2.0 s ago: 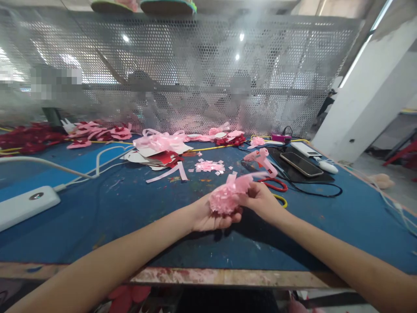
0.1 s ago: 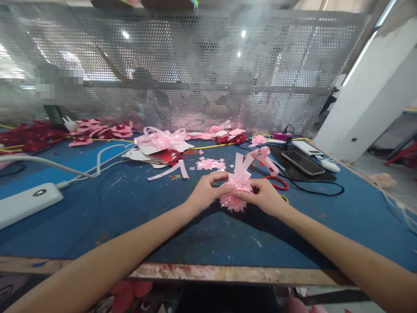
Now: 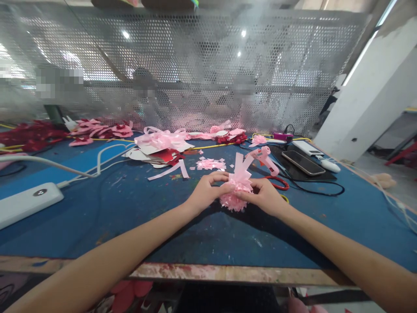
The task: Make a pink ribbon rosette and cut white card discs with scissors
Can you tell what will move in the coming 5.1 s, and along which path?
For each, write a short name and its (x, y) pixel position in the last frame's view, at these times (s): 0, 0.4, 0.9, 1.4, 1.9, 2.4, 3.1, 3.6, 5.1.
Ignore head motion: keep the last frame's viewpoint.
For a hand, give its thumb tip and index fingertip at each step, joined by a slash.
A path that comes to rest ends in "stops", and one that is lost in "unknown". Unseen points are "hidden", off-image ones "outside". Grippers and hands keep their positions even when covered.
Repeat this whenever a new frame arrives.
short pink ribbon strip: (184, 170) (184, 170) (184, 170) (184, 170) (184, 170) (184, 170) (182, 170) (181, 170) (227, 187)
left hand: (235, 187)/(235, 182) (234, 187)/(233, 184) (215, 166)/(211, 169) (215, 170)/(213, 168) (214, 166)/(205, 175) (216, 171)/(213, 171) (195, 161)/(195, 159) (180, 161)/(176, 162) (228, 181)/(225, 179)
right hand: (235, 194)/(239, 198) (235, 194)/(237, 196) (236, 190)/(241, 195) (236, 192)/(240, 195) (236, 192)/(242, 196) (236, 192)/(243, 196) (237, 193)/(241, 192) (269, 160)/(273, 153) (238, 194)/(227, 193)

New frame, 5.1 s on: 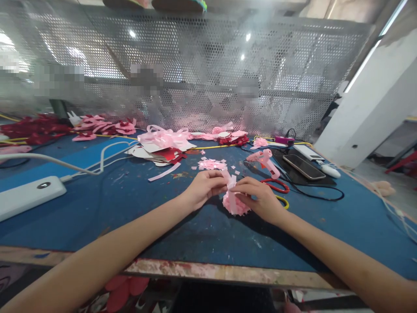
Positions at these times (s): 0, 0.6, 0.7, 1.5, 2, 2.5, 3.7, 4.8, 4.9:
short pink ribbon strip: (231, 187) (233, 183) (234, 185) (217, 180) (219, 191) (221, 194) (221, 201) (194, 168) (201, 171)
scissors with red and yellow handles: (277, 190) (277, 190) (277, 190) (267, 186) (262, 201) (264, 200) (260, 202) (278, 198) (278, 198)
left hand: (231, 181)/(227, 180) (233, 186)/(230, 182) (231, 183)/(228, 180) (219, 173)/(219, 165) (225, 188)/(232, 172) (226, 193)/(235, 175) (226, 201)/(237, 182) (198, 167)/(195, 162) (206, 166)/(203, 165)
right hand: (240, 194)/(229, 193) (238, 194)/(236, 194) (244, 188)/(239, 184) (271, 189)/(273, 188) (248, 209)/(265, 208) (248, 208)/(266, 208) (241, 202)/(264, 211) (270, 169)/(277, 164) (263, 171)/(268, 168)

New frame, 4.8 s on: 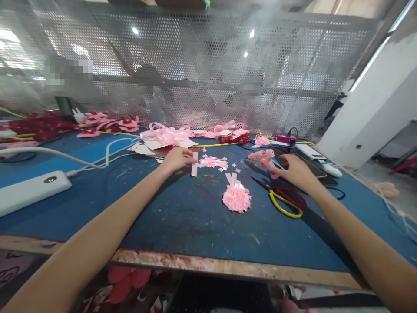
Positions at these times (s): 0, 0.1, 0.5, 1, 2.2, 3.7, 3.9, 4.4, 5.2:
short pink ribbon strip: (195, 164) (202, 168) (217, 178) (219, 181) (218, 177) (237, 178) (237, 178) (239, 184) (264, 163)
pink hot glue gun: (265, 158) (264, 158) (268, 159) (253, 178) (263, 165) (274, 160) stops
left hand: (199, 164)/(196, 159) (207, 163)/(204, 162) (225, 172)/(223, 174) (225, 176)/(230, 180) (226, 172)/(231, 174) (239, 186)/(235, 182) (239, 186)/(236, 183) (240, 196)/(236, 182) (238, 201)/(229, 188)
right hand: (271, 167)/(278, 163) (264, 169)/(269, 166) (263, 169)/(263, 163) (250, 183)/(256, 185) (261, 170)/(266, 174) (237, 185)/(242, 188) (236, 186)/(243, 187) (237, 188)/(239, 186) (261, 163)/(265, 164)

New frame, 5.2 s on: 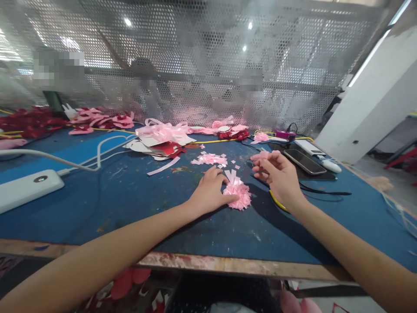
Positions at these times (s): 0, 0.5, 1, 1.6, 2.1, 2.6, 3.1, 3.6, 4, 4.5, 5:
pink ribbon rosette on a white card disc: (237, 195) (238, 195) (242, 184) (245, 183) (245, 183) (238, 188) (241, 197) (234, 189) (233, 198) (231, 198) (229, 198)
short pink ribbon strip: (264, 159) (264, 154) (260, 174) (261, 173) (261, 173) (262, 162) (258, 168) (250, 180) (246, 183) stops
left hand: (238, 198)/(228, 185) (240, 202)/(226, 189) (241, 189)/(239, 183) (243, 188)/(241, 185) (242, 186)/(240, 184) (235, 193)/(229, 187) (242, 200)/(235, 187) (241, 187)/(240, 178) (243, 189)/(239, 181) (243, 191)/(238, 180) (241, 189)/(236, 178)
right hand: (262, 159)/(266, 161) (266, 155)/(268, 156) (265, 173)/(265, 161) (264, 175)/(264, 158) (264, 178)/(264, 158) (267, 164)/(266, 154) (264, 166)/(268, 165) (255, 178)/(257, 166) (250, 179)/(253, 168) (248, 182)/(250, 170) (258, 167)/(262, 161)

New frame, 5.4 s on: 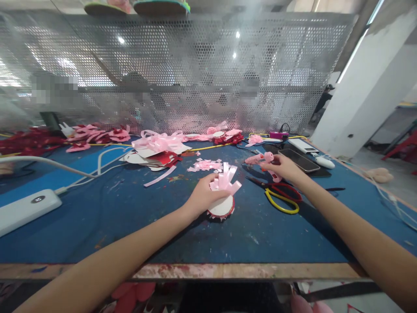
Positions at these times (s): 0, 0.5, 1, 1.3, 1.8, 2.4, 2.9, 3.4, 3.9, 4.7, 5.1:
pink ribbon rosette on a white card disc: (221, 203) (216, 209) (215, 210) (212, 210) stops
short pink ribbon strip: (235, 187) (236, 195) (234, 189) (217, 176) (205, 177) (210, 171) (204, 166) (198, 168) (214, 172) (214, 172) (210, 169)
pink hot glue gun: (263, 161) (270, 152) (271, 147) (273, 147) (270, 150) (269, 151) (271, 147) (262, 165) (253, 179) (252, 179) (249, 181)
left hand: (232, 193)/(227, 182) (230, 193)/(234, 194) (232, 183)/(241, 184) (220, 169)/(226, 167) (212, 162)/(218, 167) (216, 170)/(216, 171) (211, 166)/(209, 164) (209, 167)/(209, 163) (211, 184)/(215, 183) (210, 186)/(215, 183) (209, 175)/(211, 175)
right hand: (262, 164)/(268, 162) (264, 160)/(265, 162) (266, 158)/(268, 159) (266, 158)/(268, 159) (263, 160)/(266, 162) (261, 159)/(262, 160) (262, 158)/(261, 160) (253, 173)/(254, 175) (247, 185)/(256, 189) (246, 185)/(258, 190) (246, 185)/(253, 188)

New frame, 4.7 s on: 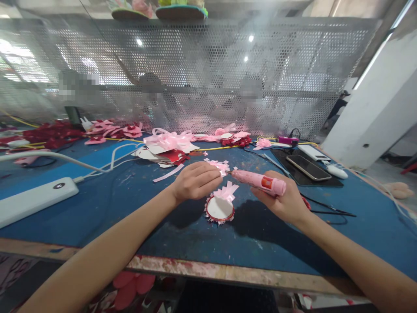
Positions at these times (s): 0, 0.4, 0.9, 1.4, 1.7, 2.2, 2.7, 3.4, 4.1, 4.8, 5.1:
short pink ribbon strip: (222, 172) (219, 169) (211, 168) (233, 178) (238, 180) (239, 178) (247, 174) (245, 179) (243, 191) stops
pink hot glue gun: (261, 182) (257, 183) (274, 163) stops
left hand: (218, 186)/(223, 183) (218, 175)/(219, 175) (221, 170)/(222, 169) (234, 180)/(231, 176) (239, 183)/(234, 183) (239, 185)/(236, 185) (241, 186)/(238, 185) (234, 196)/(228, 192) (234, 196)/(236, 190) (239, 197)/(236, 188) (238, 196)/(236, 188)
right hand: (255, 188)/(266, 194) (253, 187)/(261, 191) (268, 171)/(275, 171) (238, 192)/(242, 181) (237, 189)/(241, 182) (237, 186)/(239, 185) (245, 180)/(248, 180) (252, 178)/(254, 178) (244, 194)/(244, 184) (243, 192)/(243, 184) (237, 198)/(242, 196)

